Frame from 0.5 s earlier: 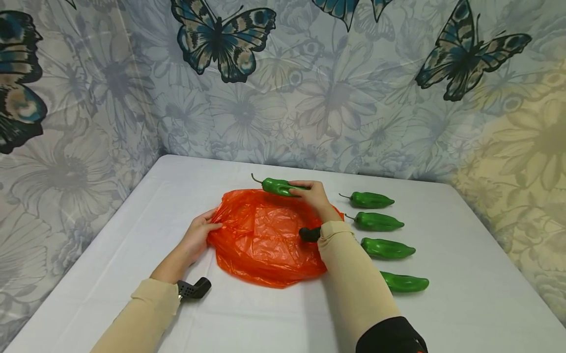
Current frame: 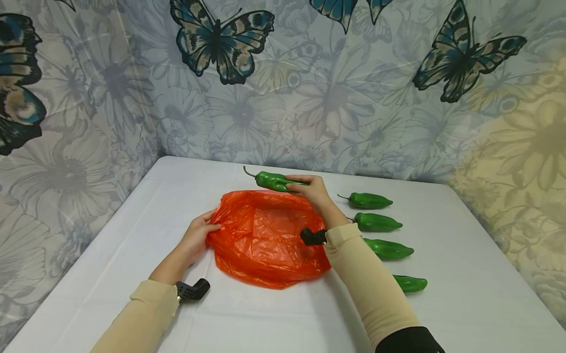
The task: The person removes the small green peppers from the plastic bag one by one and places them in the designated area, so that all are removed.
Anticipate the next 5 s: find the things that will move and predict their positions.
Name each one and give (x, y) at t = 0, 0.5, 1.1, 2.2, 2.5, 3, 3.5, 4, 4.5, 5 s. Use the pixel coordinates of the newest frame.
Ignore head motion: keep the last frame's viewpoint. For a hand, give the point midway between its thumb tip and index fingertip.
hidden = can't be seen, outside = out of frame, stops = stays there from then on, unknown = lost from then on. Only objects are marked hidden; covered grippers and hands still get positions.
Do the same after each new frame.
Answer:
green pepper: (277, 182) (278, 185) (298, 207) (358, 259) (373, 271) (388, 292) (405, 304) (407, 314) (402, 316) (402, 315)
right hand: (295, 181) (296, 185) (317, 207) (376, 262) (393, 273) (407, 293) (423, 304) (427, 314) (420, 316) (420, 317)

